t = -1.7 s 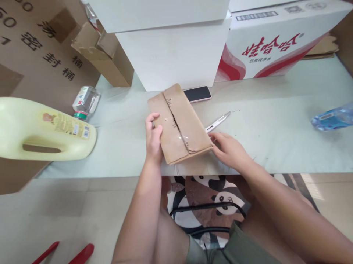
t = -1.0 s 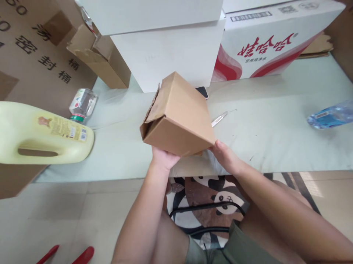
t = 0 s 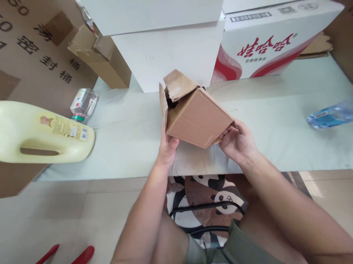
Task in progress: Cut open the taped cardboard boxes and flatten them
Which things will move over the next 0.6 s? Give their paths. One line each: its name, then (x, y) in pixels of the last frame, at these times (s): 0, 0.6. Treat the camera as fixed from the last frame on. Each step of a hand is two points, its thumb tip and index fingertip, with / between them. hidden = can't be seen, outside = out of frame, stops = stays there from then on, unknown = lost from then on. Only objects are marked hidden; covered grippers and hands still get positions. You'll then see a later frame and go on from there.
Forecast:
small brown cardboard box: (196, 114) (185, 99)
left hand: (177, 137)/(176, 124) (186, 140)/(185, 136)
right hand: (231, 117)/(231, 128) (220, 124)/(212, 124)

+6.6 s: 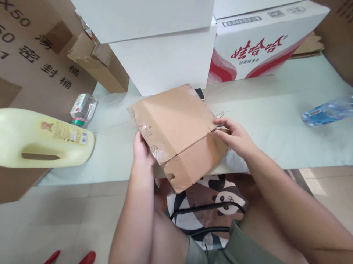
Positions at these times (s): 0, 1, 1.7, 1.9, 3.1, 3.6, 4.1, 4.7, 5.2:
small brown cardboard box: (178, 134) (179, 130) (177, 126) (176, 119) (191, 121) (318, 88) outside hidden hidden
left hand: (145, 124)/(154, 124) (155, 128)/(152, 124) (152, 127)/(147, 123) (149, 128)/(143, 124) (136, 133)/(142, 134) (144, 133)/(150, 136) (153, 130)/(158, 134) (131, 134)/(136, 139) (95, 151)/(97, 160)
right hand: (214, 132)/(213, 124) (214, 133)/(213, 124) (217, 127)/(220, 120) (222, 127)/(219, 124) (211, 146)/(210, 145) (308, 140)/(301, 139) outside (205, 122)/(202, 119) (97, 139)/(99, 141)

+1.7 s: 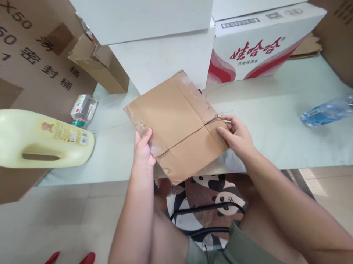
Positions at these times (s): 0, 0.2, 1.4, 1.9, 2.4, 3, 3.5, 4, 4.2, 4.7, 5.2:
small brown cardboard box: (176, 127) (176, 119) (190, 122) (315, 89) outside hidden hidden hidden hidden hidden hidden
narrow brown cardboard box with open flaps: (101, 67) (101, 67) (101, 67) (101, 67) (101, 67) (101, 67) (101, 67) (73, 108) (76, 104) (174, 127) (184, 135)
left hand: (151, 128)/(146, 124) (148, 129)/(143, 125) (136, 134)/(142, 135) (144, 133)/(149, 136) (152, 130)/(158, 135) (131, 134)/(136, 140) (95, 151)/(96, 160) (87, 156)/(87, 165) (88, 156)/(89, 164) (80, 156)/(89, 158) (125, 132)/(140, 127)
right hand: (216, 127)/(219, 120) (220, 127)/(218, 124) (210, 147)/(209, 145) (305, 140)/(299, 140) outside (204, 122)/(201, 120) (97, 140)/(98, 142) (82, 116)/(81, 109) (92, 111)/(93, 113) (174, 137)/(175, 136) (215, 131)/(215, 119)

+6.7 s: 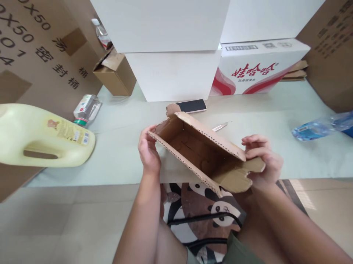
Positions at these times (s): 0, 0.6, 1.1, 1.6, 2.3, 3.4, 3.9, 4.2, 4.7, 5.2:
narrow brown cardboard box with open flaps: (199, 150) (195, 142) stops
left hand: (140, 138)/(154, 127) (142, 140)/(165, 133) (156, 133)/(162, 134) (159, 133)/(163, 128) (160, 133)/(160, 131) stops
right hand: (265, 153)/(244, 159) (229, 149)/(224, 140) (230, 146)/(220, 145) stops

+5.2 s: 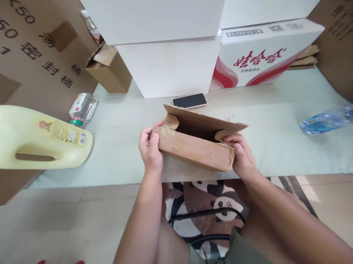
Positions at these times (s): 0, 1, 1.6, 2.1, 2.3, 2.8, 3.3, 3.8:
narrow brown cardboard box with open flaps: (196, 139) (197, 140) (197, 140) (188, 134) (177, 117) (195, 116) (206, 119) (188, 117)
left hand: (156, 132)/(157, 130) (156, 132)/(157, 132) (157, 132)/(161, 125) (145, 133)/(150, 125) (134, 132)/(138, 125) (160, 134)/(164, 132) (184, 150)/(182, 132) (168, 130)/(165, 130)
right hand: (234, 144)/(222, 141) (234, 144)/(223, 142) (233, 144)/(222, 142) (233, 144)/(233, 126) (221, 142)/(213, 137) (215, 152)/(214, 132) (232, 144)/(223, 134) (219, 141)/(216, 140)

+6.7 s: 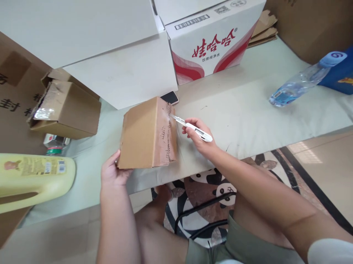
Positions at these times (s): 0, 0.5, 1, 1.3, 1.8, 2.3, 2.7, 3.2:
white utility knife: (195, 130) (189, 135) (186, 141) (187, 143) (198, 137) stops
right hand: (185, 128)/(183, 124) (180, 134)/(181, 128) (176, 143)/(179, 134) (176, 144)/(177, 137) (189, 133)/(186, 134) (193, 130)/(189, 133) stops

